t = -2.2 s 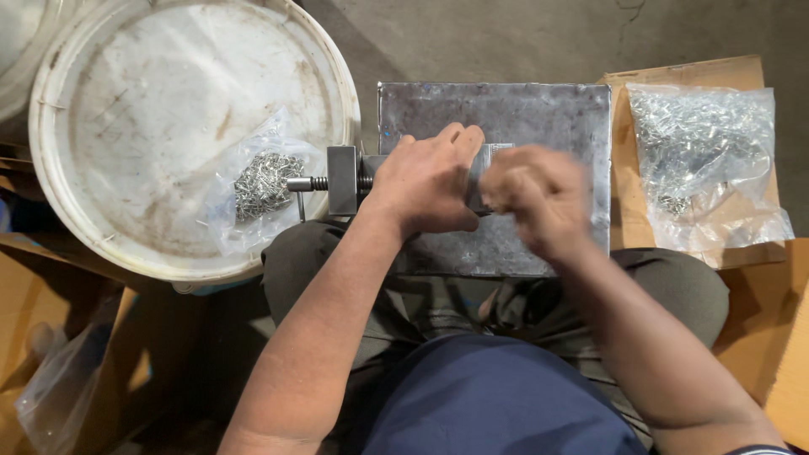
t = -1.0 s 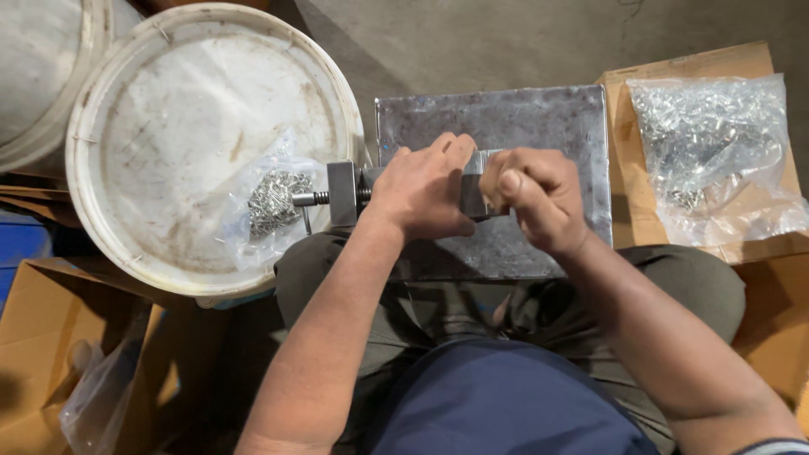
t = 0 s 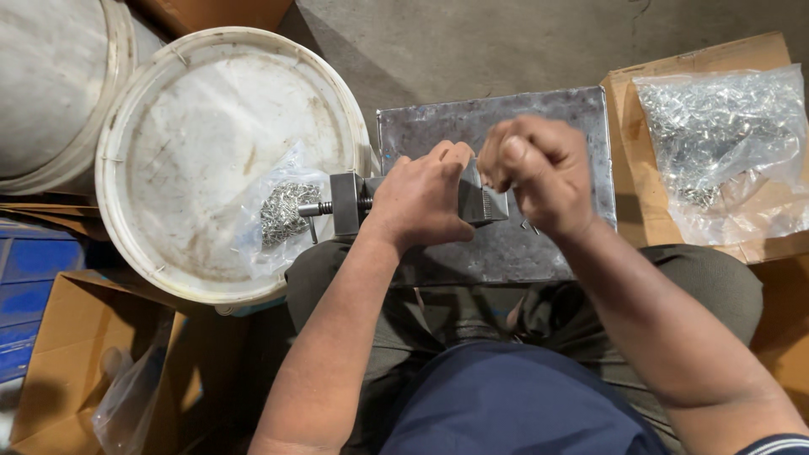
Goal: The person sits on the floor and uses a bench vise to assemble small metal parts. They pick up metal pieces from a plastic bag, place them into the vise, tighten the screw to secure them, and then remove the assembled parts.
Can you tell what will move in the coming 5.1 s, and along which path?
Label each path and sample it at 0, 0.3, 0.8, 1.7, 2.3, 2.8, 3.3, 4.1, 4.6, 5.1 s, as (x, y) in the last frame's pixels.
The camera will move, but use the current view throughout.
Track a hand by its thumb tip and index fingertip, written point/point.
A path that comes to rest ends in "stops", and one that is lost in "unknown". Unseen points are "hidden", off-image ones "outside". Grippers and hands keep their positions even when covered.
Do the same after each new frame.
small brass block: hidden hidden hidden (482, 134) (436, 163) stops
left hand: (467, 233)/(463, 170) (467, 231)/(464, 164) (468, 233)/(463, 166) (477, 224)/(455, 142) (328, 194)/(333, 187) (319, 182)/(330, 195) (317, 169)/(306, 170) (301, 188)/(311, 194) (282, 205)/(278, 183) (310, 201)/(303, 179)
right hand: (501, 145)/(504, 181) (506, 131)/(504, 167) (494, 139)/(493, 167) (436, 60)/(452, 98) (429, 202)/(427, 134) (429, 215)/(428, 138) (424, 214)/(423, 138) (424, 223)/(432, 148) stops

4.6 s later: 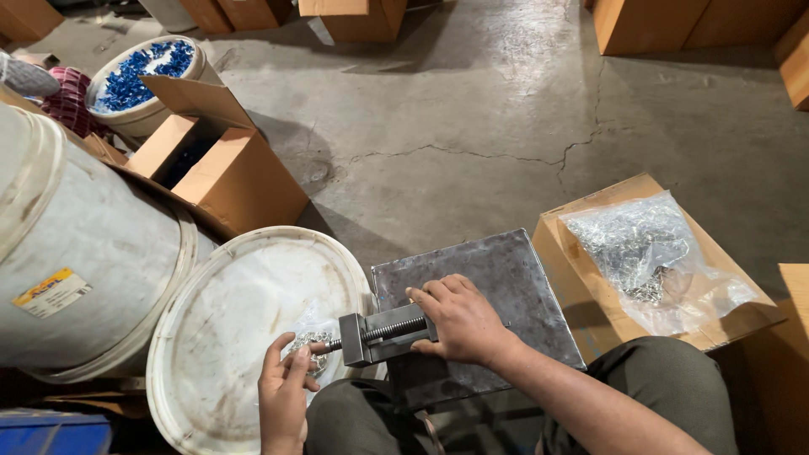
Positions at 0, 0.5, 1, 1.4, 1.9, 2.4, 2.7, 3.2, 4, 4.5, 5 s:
handful of bent metal pins: hidden hidden (453, 315) (457, 336) (462, 363) (464, 366) (383, 406) (284, 373) hidden hidden hidden
small metal pin: hidden hidden hidden hidden hidden hidden hidden hidden hidden (515, 331) (548, 363)
left hand: (303, 351)/(300, 335) (325, 346)/(319, 329) (377, 393)/(391, 390) (458, 345)/(484, 342) (458, 346)/(487, 338) (473, 339)/(493, 344) (391, 373)/(416, 378) (278, 353)/(289, 351) (309, 361)/(309, 351) (308, 347)/(309, 336) (325, 373)/(317, 367)
right hand: (418, 347)/(414, 290) (418, 345)/(414, 287) (456, 352)/(444, 265) (462, 354)/(445, 281) (485, 387)/(465, 316) (543, 353)/(540, 314) (564, 340)/(557, 328) (559, 349)/(559, 337) (539, 338)/(536, 328) (529, 342)/(526, 334) (553, 391)/(544, 363)

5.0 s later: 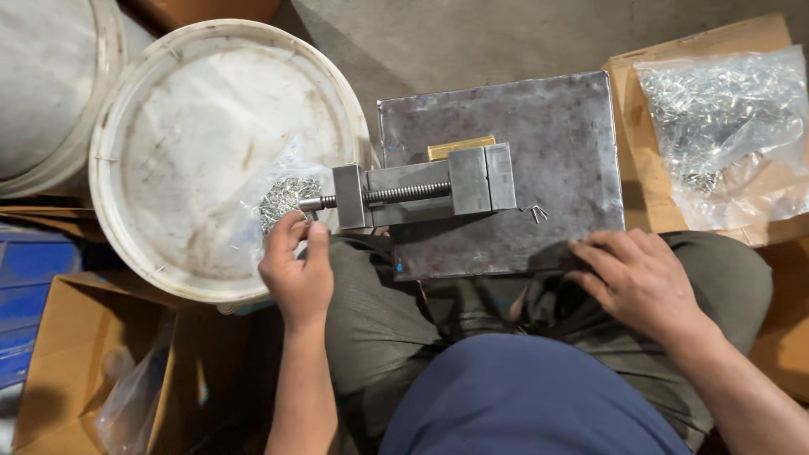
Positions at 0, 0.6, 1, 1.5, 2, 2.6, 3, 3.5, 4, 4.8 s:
small metal pin: (571, 244) (572, 223) (501, 159) (490, 163) stops
small metal pin: hidden hidden hidden hidden hidden (535, 208) (533, 208) (570, 197) (516, 242) (497, 156)
left hand: (315, 226)/(306, 219) (310, 189)/(311, 184) (318, 185)/(319, 179) (326, 176)/(334, 192) (326, 183)/(325, 195) (320, 190)/(314, 197) (319, 191)/(311, 195) (336, 216)/(313, 218) (518, 251)/(514, 259) (308, 196)/(302, 184)
right hand: (576, 276)/(575, 246) (566, 227)/(569, 216) (524, 177)/(520, 165) (497, 174)/(494, 162) (521, 185)/(511, 162) (546, 214)/(547, 201) (545, 211)/(550, 206) (557, 207)/(558, 201) (527, 237)/(524, 231) (512, 164)/(514, 154)

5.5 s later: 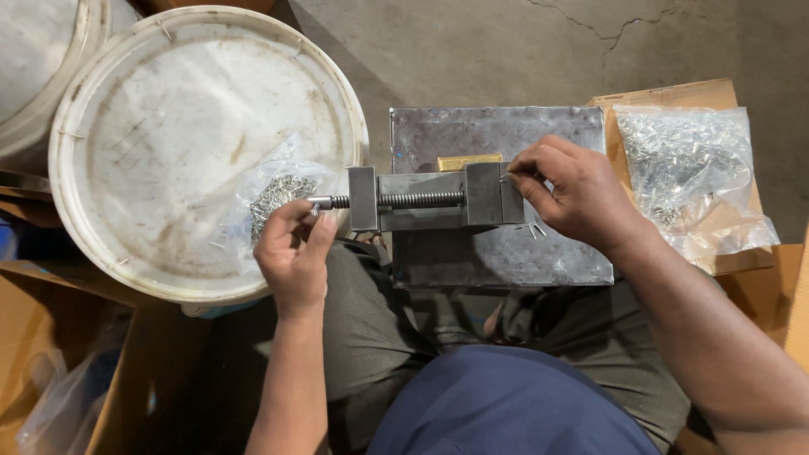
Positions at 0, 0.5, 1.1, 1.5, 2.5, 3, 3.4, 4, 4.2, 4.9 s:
small metal pin: hidden hidden hidden (538, 228) (521, 255) (521, 204) (503, 176) stops
small metal pin: hidden hidden hidden hidden hidden hidden hidden hidden (535, 225) (508, 256)
left hand: (325, 215)/(317, 204) (322, 204)/(318, 197) (312, 206)/(303, 197) (296, 203)/(283, 195) (522, 263)/(516, 262) (506, 252)/(501, 236) (510, 254)/(503, 239) (505, 253)/(498, 236) (500, 251)/(497, 236) (507, 261)/(505, 241)
right hand: (513, 180)/(516, 169) (511, 184)/(512, 171) (534, 191)/(531, 182) (544, 223)/(543, 212) (531, 248)/(526, 241) (525, 210)/(526, 202) (517, 175)/(518, 166) (533, 192)/(531, 181) (538, 214)/(538, 205) (520, 251)/(514, 251)

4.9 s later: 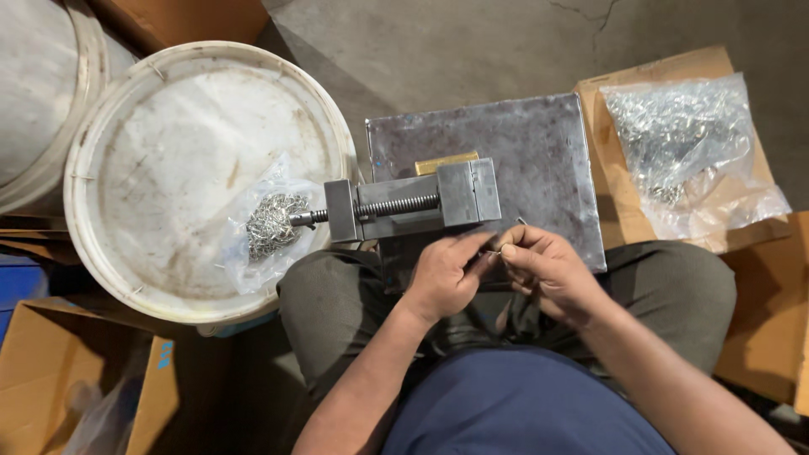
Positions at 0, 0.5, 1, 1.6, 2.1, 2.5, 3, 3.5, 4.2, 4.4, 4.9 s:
small metal pin: (496, 252) (494, 246) (479, 172) (474, 180) (474, 180) (474, 180) (474, 180) hidden hidden hidden hidden
small metal pin: hidden hidden (521, 222) (521, 222) (516, 215) (519, 206) (523, 196) (508, 229) (501, 244) stops
left hand: (494, 257)/(491, 238) (493, 257)/(491, 250) (496, 256)/(492, 236) (493, 257)/(488, 237) (489, 259)/(484, 241) (490, 260)/(484, 243) (491, 261)/(486, 243) (514, 260)/(503, 249) (497, 251)/(499, 248) stops
right hand: (508, 246)/(502, 246) (502, 233)/(503, 227) (493, 178)/(497, 171) (520, 180)/(518, 169) (529, 228)/(520, 214) (536, 208)/(539, 201) (531, 211)/(533, 199) (526, 220)/(524, 214) (515, 249)/(514, 244) (516, 251)/(513, 245) (520, 241)/(516, 239)

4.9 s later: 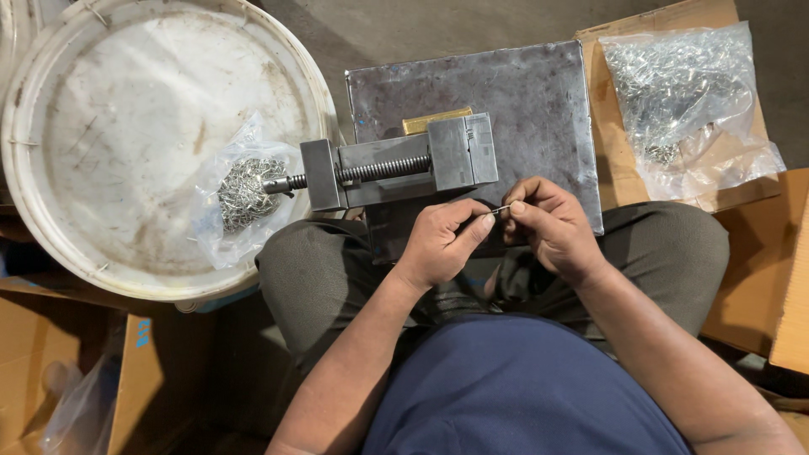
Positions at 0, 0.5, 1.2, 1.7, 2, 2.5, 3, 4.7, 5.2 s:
small metal pin: (501, 209) (499, 132) (474, 128) (471, 134) (471, 134) hidden hidden hidden hidden
small metal pin: hidden hidden hidden (492, 209) (483, 211) (473, 118) (474, 123) hidden hidden
right hand: (516, 204)/(511, 201) (507, 150)/(514, 141) (491, 134)/(493, 121) (489, 190)/(491, 174) (482, 195)/(485, 186) (479, 127)/(482, 116) (501, 131)/(499, 119) (669, 197)/(664, 197) (675, 200)/(671, 201)

